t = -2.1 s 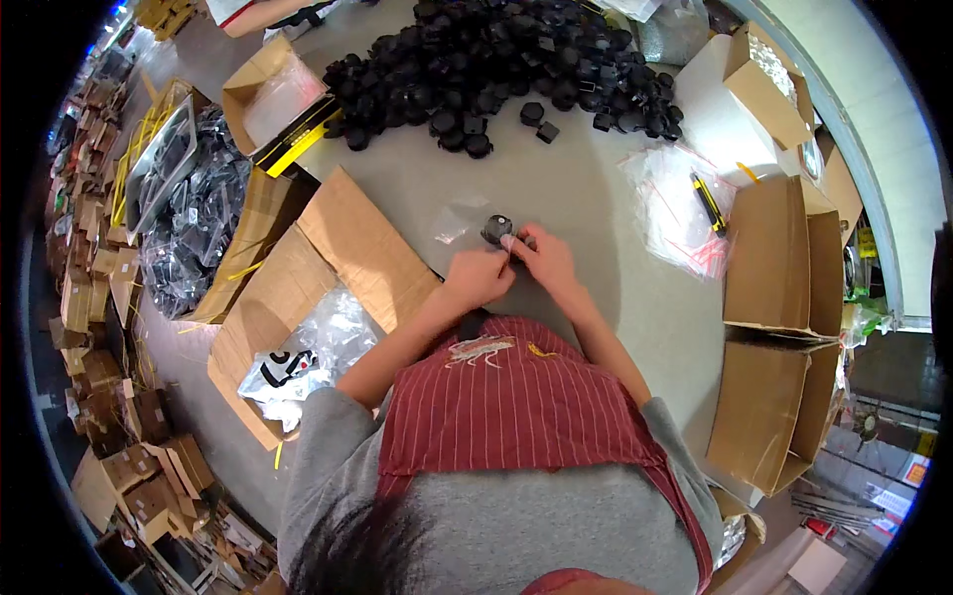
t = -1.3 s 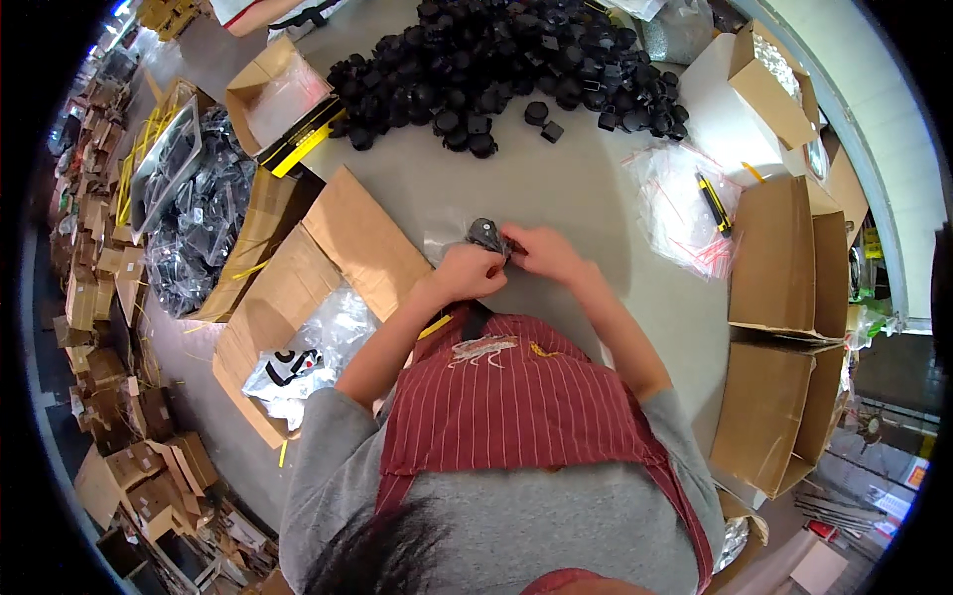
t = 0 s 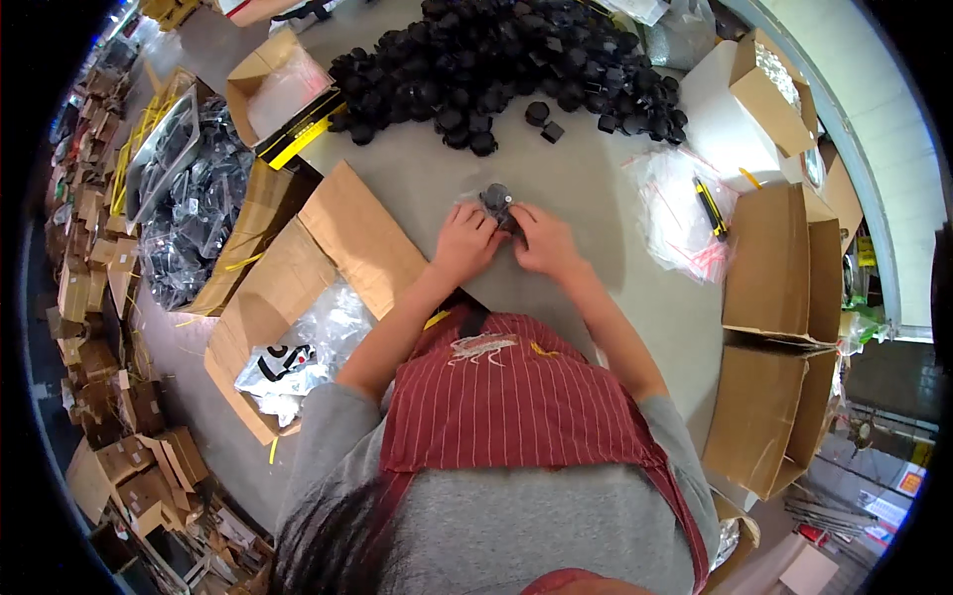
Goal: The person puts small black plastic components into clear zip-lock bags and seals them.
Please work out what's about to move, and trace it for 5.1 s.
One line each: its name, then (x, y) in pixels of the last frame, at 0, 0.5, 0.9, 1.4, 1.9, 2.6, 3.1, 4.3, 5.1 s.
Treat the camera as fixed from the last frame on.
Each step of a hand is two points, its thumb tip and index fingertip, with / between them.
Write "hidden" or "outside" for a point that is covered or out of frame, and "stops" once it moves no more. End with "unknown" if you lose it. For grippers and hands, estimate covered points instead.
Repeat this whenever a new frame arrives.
clear zip-lock bag: (485, 204) (489, 193) (489, 198) (482, 201) (469, 199) (466, 193) (457, 195) (472, 204) (461, 205)
pair of black plastic components: (499, 205) (498, 194) (503, 208) (500, 214) (484, 197) (476, 192) (463, 187) (482, 196) (461, 200)
left hand: (502, 236)/(493, 223) (466, 220)/(460, 210) (483, 239)/(478, 233) (475, 241)/(471, 230) (494, 249)/(493, 237) (465, 234)/(458, 223) (463, 241)/(457, 231) (457, 243)/(451, 232) (457, 245)/(451, 237)
right hand: (519, 233)/(516, 216) (507, 219)/(507, 210) (513, 239)/(518, 223) (511, 240)/(513, 215) (504, 223)/(501, 199) (488, 221)/(483, 207) (474, 220)/(477, 210) (494, 236)/(481, 216) (475, 228)/(480, 221)

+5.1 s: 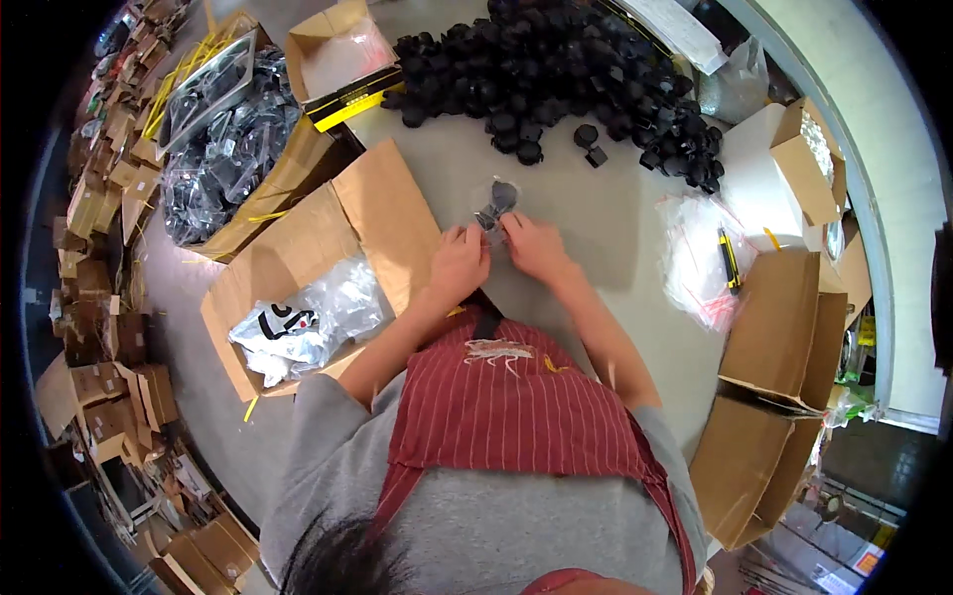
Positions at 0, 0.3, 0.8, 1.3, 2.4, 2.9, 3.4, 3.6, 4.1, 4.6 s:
clear zip-lock bag: (496, 208) (489, 212) (491, 219) (474, 208) (483, 208) (486, 221) (481, 212) (483, 223) stops
pair of black plastic components: (497, 204) (491, 207) (494, 216) (480, 210) (493, 210) (489, 208) (480, 208) (477, 215) (475, 218) (474, 206)
left hand: (484, 246)/(480, 237) (503, 264)/(503, 253) (484, 253)/(478, 238) (490, 251)/(487, 244) (492, 236)/(469, 223) (471, 229)/(461, 222) (468, 233)/(463, 230) (470, 233)/(464, 226) (470, 236)/(461, 230) (493, 254)/(485, 247)
right hand: (504, 233)/(511, 228) (499, 233)/(508, 233) (501, 234)/(510, 231) (503, 238)/(508, 228) (509, 227)/(496, 188) (506, 223)/(507, 200) (481, 187)/(489, 179) (478, 197)/(474, 191) (491, 235)/(474, 200) (477, 218)/(484, 205)

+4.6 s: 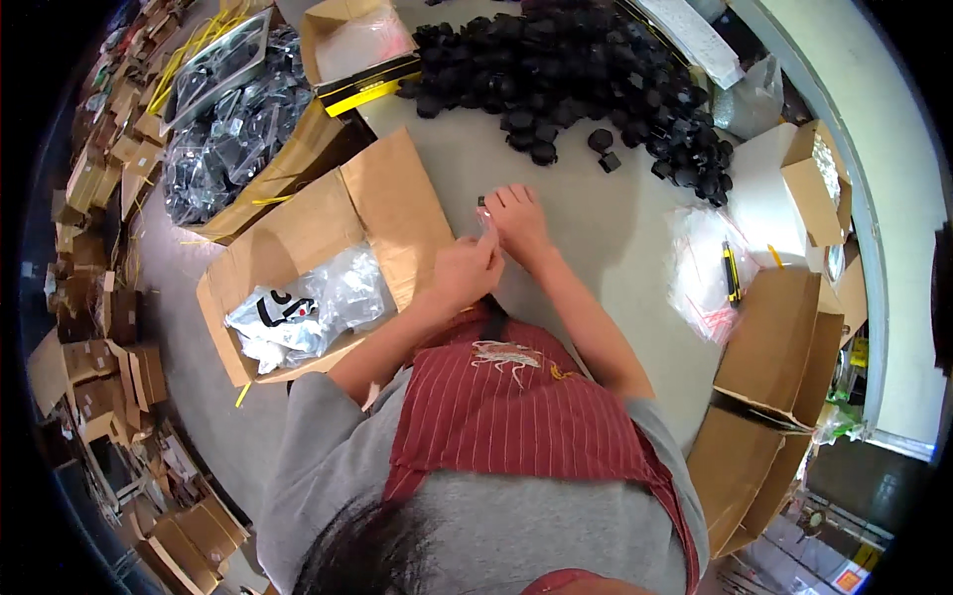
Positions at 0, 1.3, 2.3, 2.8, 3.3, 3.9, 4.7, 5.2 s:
clear zip-lock bag: (487, 223) (500, 212) (509, 214) (504, 220) (514, 258) (533, 273) (524, 291) (652, 367)
pair of black plastic components: (482, 202) (499, 195) (504, 199) (502, 206) (513, 263) hidden hidden (644, 367)
pair of black plastic components: hidden (575, 220) (521, 249) (511, 229) hidden hidden hidden hidden
left hand: (499, 252)/(492, 245) (489, 259)/(477, 255) (502, 268)/(494, 261) (510, 277)/(511, 265) (487, 215)/(481, 212) (528, 266)/(531, 258) (521, 260)/(527, 257) (561, 216)/(562, 210)
right hand: (484, 215)/(492, 202) (563, 232)/(576, 212) (519, 272)/(527, 250) (524, 261)/(532, 256) (544, 272)/(547, 263) (552, 280)/(558, 272) (545, 290)/(551, 284) (704, 378)/(703, 368)

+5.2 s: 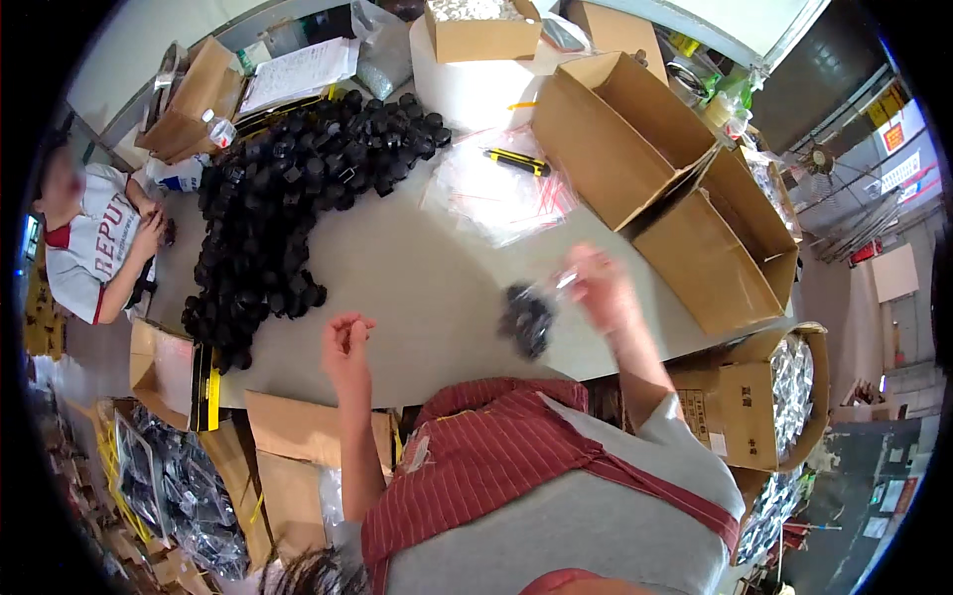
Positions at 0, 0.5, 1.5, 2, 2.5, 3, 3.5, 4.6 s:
clear zip-lock bag: hidden hidden (385, 302) (378, 322) (380, 368) (355, 346) (357, 371) (359, 364)
left hand: (358, 323)/(356, 316) (361, 357)/(359, 350) (383, 306)/(393, 287) (356, 341)/(351, 331) (401, 344)/(417, 359) (395, 343)/(383, 341) (355, 384)/(345, 379) (345, 378)/(340, 372)
right hand: (576, 264)/(566, 259) (581, 170)/(584, 170) (425, 289)/(422, 269) (411, 313)/(413, 316) (399, 347)/(407, 357) (399, 332)/(381, 322) (438, 235)/(439, 216) (534, 162)/(533, 151)

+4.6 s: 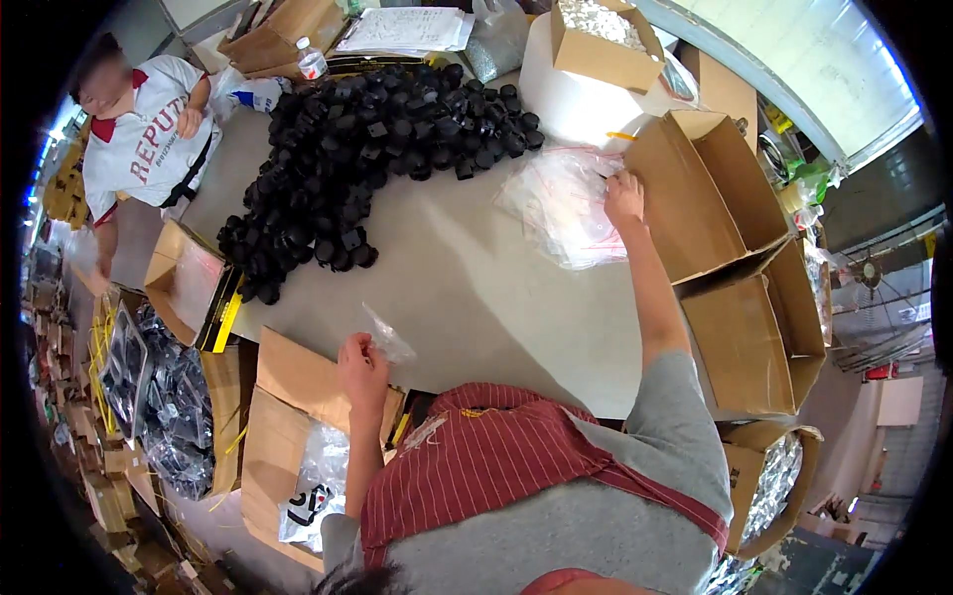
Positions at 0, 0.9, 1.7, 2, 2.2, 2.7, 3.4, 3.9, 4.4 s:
clear zip-lock bag: (387, 336) (387, 337) (382, 290) (394, 295) (407, 292) (426, 298) (411, 283) (416, 308) (408, 306)
pair of black plastic components: hidden hidden hidden hidden hidden hidden (470, 238) (464, 329) (459, 312)
yellow and black utility knife: (612, 181) (603, 192) (600, 203) stops
left hand: (369, 346)/(366, 339) (371, 349)/(368, 342) (412, 313)/(411, 294) (421, 328)/(416, 308) (406, 329)/(398, 313) (421, 334)/(410, 310) (416, 328)/(405, 310) (437, 331)/(435, 319) (436, 326)/(431, 303)
right hand: (612, 191)/(613, 181) (610, 200)/(606, 181) (432, 312)/(416, 283) (434, 317)/(423, 296) (447, 299)/(439, 279) (446, 302)/(431, 277) (475, 261)/(474, 251) (469, 320)/(463, 312) (457, 326)/(462, 313)

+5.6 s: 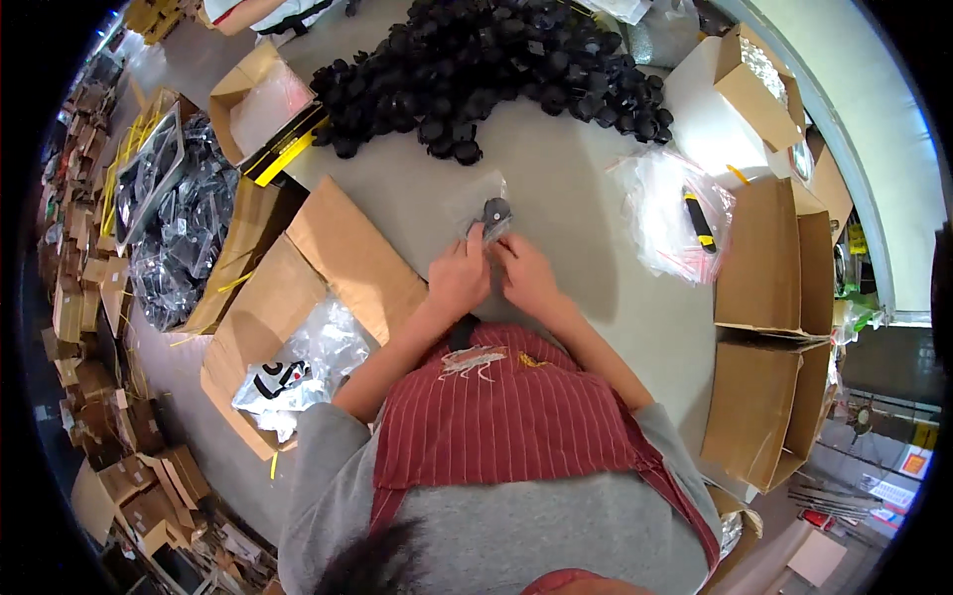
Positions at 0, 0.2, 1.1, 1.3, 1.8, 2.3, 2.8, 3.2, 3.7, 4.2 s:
clear zip-lock bag: (482, 210) (484, 209) (462, 218) (456, 220) (456, 222) (457, 218) (458, 221) (460, 226) (449, 220) (495, 271)
pair of black plastic components: (494, 217) (484, 216) (449, 203) (448, 202) (453, 208) (452, 205) (451, 206) (451, 207) (441, 208) (498, 281)
pair of black plastic components: (466, 150) (466, 150) (474, 158) (511, 201) (510, 241) (492, 247) (487, 245) (480, 244) (457, 227) (499, 279)
left hand: (478, 255)/(479, 223) (490, 259)/(494, 233) (464, 263)/(460, 251) (449, 266)/(444, 254) (479, 265)/(478, 248) (473, 262)/(466, 248) (473, 266)/(462, 264) (482, 273)/(475, 267) (463, 261)/(458, 258) (486, 250)/(484, 239)
right hand: (502, 271)/(493, 246) (504, 272)/(486, 241) (466, 171)/(487, 151) (518, 214)/(513, 196) (530, 259)/(512, 233) (505, 270)/(484, 249) (492, 267)/(494, 238) (486, 259)/(488, 238) (495, 259)/(487, 244) (518, 262)/(527, 255)

